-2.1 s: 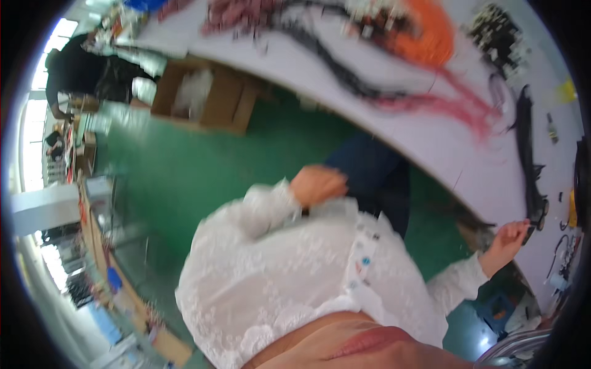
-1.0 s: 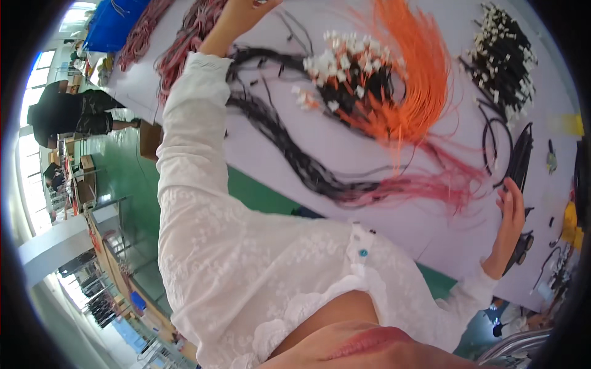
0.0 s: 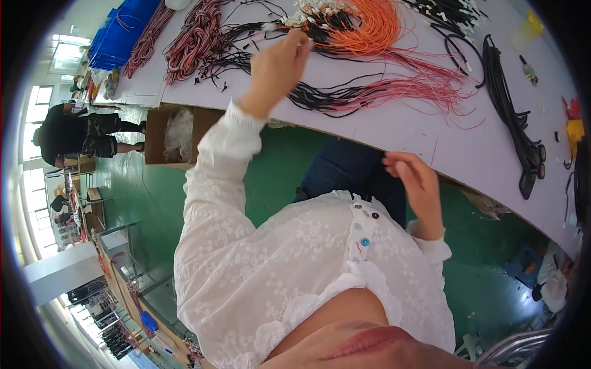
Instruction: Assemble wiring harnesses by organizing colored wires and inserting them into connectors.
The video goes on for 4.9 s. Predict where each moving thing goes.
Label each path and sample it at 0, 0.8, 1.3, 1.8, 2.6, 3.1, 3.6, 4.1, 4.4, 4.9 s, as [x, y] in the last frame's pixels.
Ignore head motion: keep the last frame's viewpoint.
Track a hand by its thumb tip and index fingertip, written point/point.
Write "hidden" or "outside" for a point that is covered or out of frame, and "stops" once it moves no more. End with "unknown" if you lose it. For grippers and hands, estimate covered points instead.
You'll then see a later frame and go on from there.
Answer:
orange wire with white connector: [309, 44] [324, 179] [356, 178] [346, 186] [334, 191] [337, 188] [339, 190] [339, 187] [338, 187] [345, 140]
thin black wire: hidden hidden hidden hidden hidden hidden hidden [274, 41] [267, 38] [318, 168]
left hand: [310, 47]/[304, 43] [270, 232]/[271, 234] [278, 185]/[278, 182] [304, 100]/[311, 95] [219, 81]/[212, 80] [187, 38]/[192, 42] [251, 31]/[254, 26] [258, 49]/[260, 46] [236, 27]/[240, 21] [285, 211]/[285, 204]
right hand: [402, 161]/[389, 152] [341, 112]/[330, 116] [410, 143]/[397, 139] [388, 153]/[375, 154] [374, 153]/[363, 157] [372, 148]/[362, 153] [373, 155]/[362, 159] [368, 157]/[359, 163] [372, 154]/[361, 159] [381, 94]/[371, 98]

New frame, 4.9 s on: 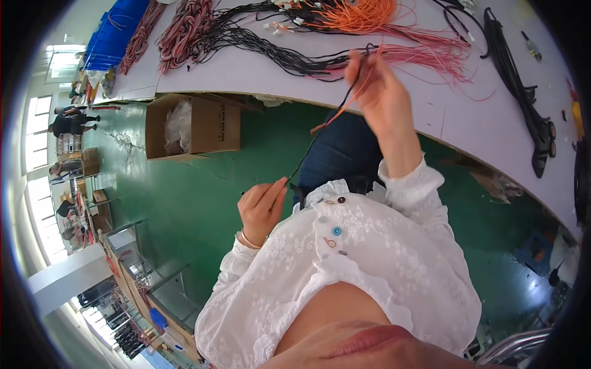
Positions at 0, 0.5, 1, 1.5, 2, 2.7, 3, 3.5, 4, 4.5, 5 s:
orange wire with white connector: [344, 108] [392, 122] [436, 124] [441, 113] [496, 152] [411, 174] [395, 184] [415, 150] [399, 108] [403, 110] [412, 120]
thin black wire: [316, 138] [385, 128] [456, 130] [458, 113] [501, 162] [410, 172] [405, 166] [395, 155] hidden hidden hidden
red and black wire: hidden hidden [432, 55] [454, 63] [513, 74] [416, 148] [400, 158] [409, 113] [396, 102] [399, 105] [408, 116]
left hand: [283, 188]/[284, 180] [292, 187]/[293, 180] [365, 79]/[367, 64] [400, 85]/[419, 76] [397, 62]/[405, 59] [426, 117]/[448, 132] [411, 106]/[437, 114] [404, 113]/[424, 113] [391, 107]/[407, 98] [394, 118]/[406, 119] [399, 128]/[410, 132]
right hand: [379, 59]/[369, 63] [446, 80]/[439, 79] [516, 75]/[515, 73] [501, 49]/[498, 48] [565, 113]/[562, 105] [415, 192]/[404, 197] [397, 195]/[389, 201] [437, 141]/[432, 135] [401, 112]/[395, 108] [412, 118]/[413, 104] [423, 118]/[421, 110]

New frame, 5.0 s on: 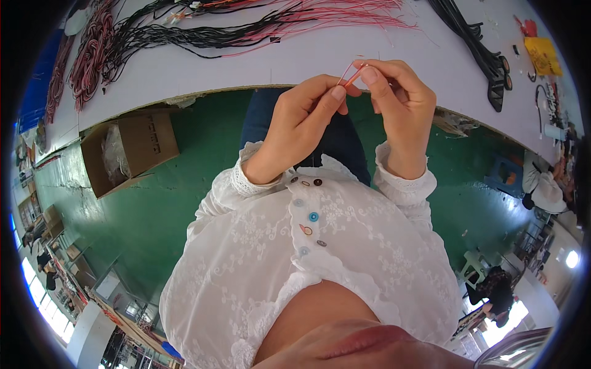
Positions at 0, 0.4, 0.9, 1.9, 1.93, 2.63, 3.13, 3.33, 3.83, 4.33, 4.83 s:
orange wire with white connector: [352, 78] [348, 90] [349, 93] [353, 95] [355, 94] [137, 191] [198, 152] [224, 139] [309, 103] [290, 107] [296, 112]
red and black wire: [346, 75] [348, 87] [349, 91] [353, 95] [355, 94] [137, 191] [198, 152] [205, 142] [227, 114] hidden hidden
black sleeve tube: hidden hidden hidden hidden hidden [449, 5] [524, 44] [547, 83] [352, 106] [337, 109] [334, 111]
left hand: [338, 91]/[352, 92] [339, 98]/[353, 102] [339, 102]/[354, 101] [340, 97]/[346, 88] [341, 98]/[348, 90] [63, 245]/[57, 236] [158, 134]/[169, 122] [250, 105]/[261, 104] [301, 108]/[313, 102] [280, 115]/[284, 107] [287, 120]/[291, 111]
right hand: [364, 73]/[360, 64] [360, 82]/[350, 76] [360, 81]/[350, 77] [360, 100]/[356, 82] [359, 99]/[356, 84] outside unknown

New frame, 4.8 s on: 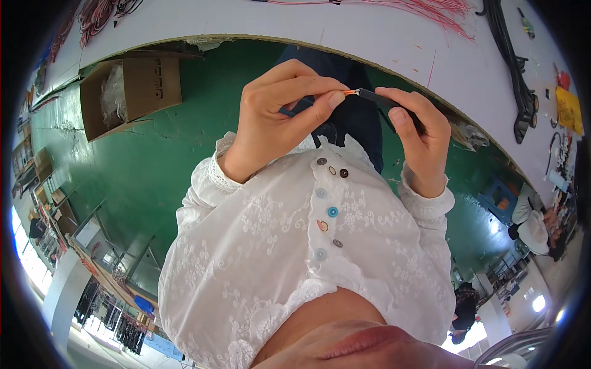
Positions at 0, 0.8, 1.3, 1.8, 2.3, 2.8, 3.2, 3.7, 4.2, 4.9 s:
orange wire with white connector: [347, 92] [349, 110] [350, 107] [346, 101] [347, 93] [349, 109] [333, 109] [288, 104] [287, 100] [349, 113]
black sleeve tube: [388, 103] [385, 111] [380, 114] [376, 114] [376, 110] [375, 117] [372, 118] [359, 123] [365, 116] [373, 124]
left hand: [333, 98]/[341, 89] [329, 113]/[341, 106] [331, 106]/[341, 101] [334, 100]/[338, 96] [332, 96]/[336, 91] [337, 109]/[336, 108] [355, 138]/[346, 67] [377, 148]/[356, 56] [346, 112]/[352, 85] [340, 116]/[340, 112]
right hand: [387, 110]/[382, 90] [393, 120]/[383, 103] [389, 123]/[380, 105] [381, 124]/[373, 105] [380, 124]/[373, 101] [381, 124]/[373, 108] [377, 123]/[369, 109] [350, 117]/[343, 107] [358, 113]/[359, 108] [355, 120]/[356, 108]

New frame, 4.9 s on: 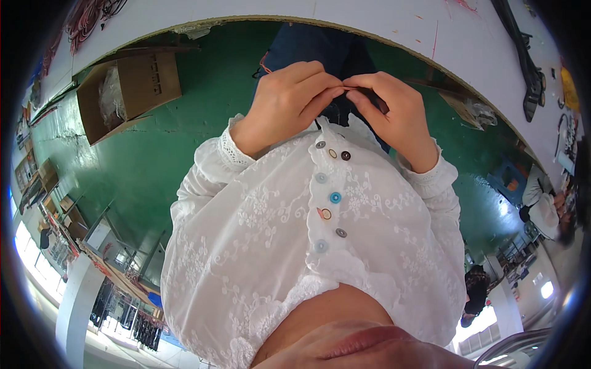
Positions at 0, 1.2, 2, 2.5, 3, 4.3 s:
orange wire with white connector: [345, 88] [323, 78] [352, 86] [356, 90] [352, 89] [352, 96]
thin black wire: hidden [343, 80] [331, 84] hidden hidden hidden
red and black wire: [266, 65] [323, 79] [352, 86] [356, 91] hidden [352, 96]
black sleeve tube: [373, 98] [397, 92] [389, 96] [390, 100] [384, 95] [381, 105]
left hand: [336, 91]/[336, 87] [306, 84]/[309, 77] [310, 89]/[328, 78] [339, 94]/[343, 87] [336, 91]/[338, 83] [338, 97]/[339, 102]
right hand: [353, 95]/[353, 82] [378, 86]/[378, 84] [367, 96]/[368, 85] [371, 95]/[371, 88] [377, 97]/[371, 83] [369, 103]/[368, 95]

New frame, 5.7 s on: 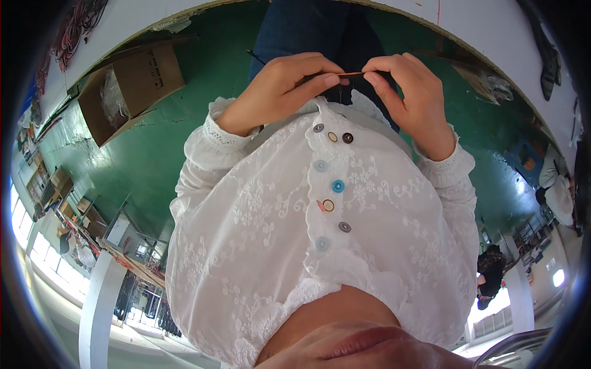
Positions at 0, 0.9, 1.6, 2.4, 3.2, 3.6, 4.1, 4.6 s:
orange wire with white connector: [351, 74] [352, 74] [357, 61] hidden outside [355, 11] hidden hidden
thin black wire: hidden hidden hidden hidden outside [355, 7] [365, 23] hidden
red and black wire: [351, 74] hidden [357, 61] hidden hidden hidden hidden hidden
black sleeve tube: [388, 79] [380, 83] [390, 74] [408, 51] outside [430, 29] [428, 43] [424, 51]
left hand: [336, 81]/[343, 81] [346, 79]/[348, 77] [340, 64]/[346, 61] [368, 35]/[369, 40] outside [319, 12]/outside [332, 31]/[351, 9] [331, 36]/[346, 22]
right hand: [366, 77]/[368, 71] [361, 82]/[354, 69] [371, 72]/[366, 60] [398, 38]/[388, 33] outside [394, 26]/[375, 7] [391, 34]/[375, 24] [383, 43]/[373, 30]

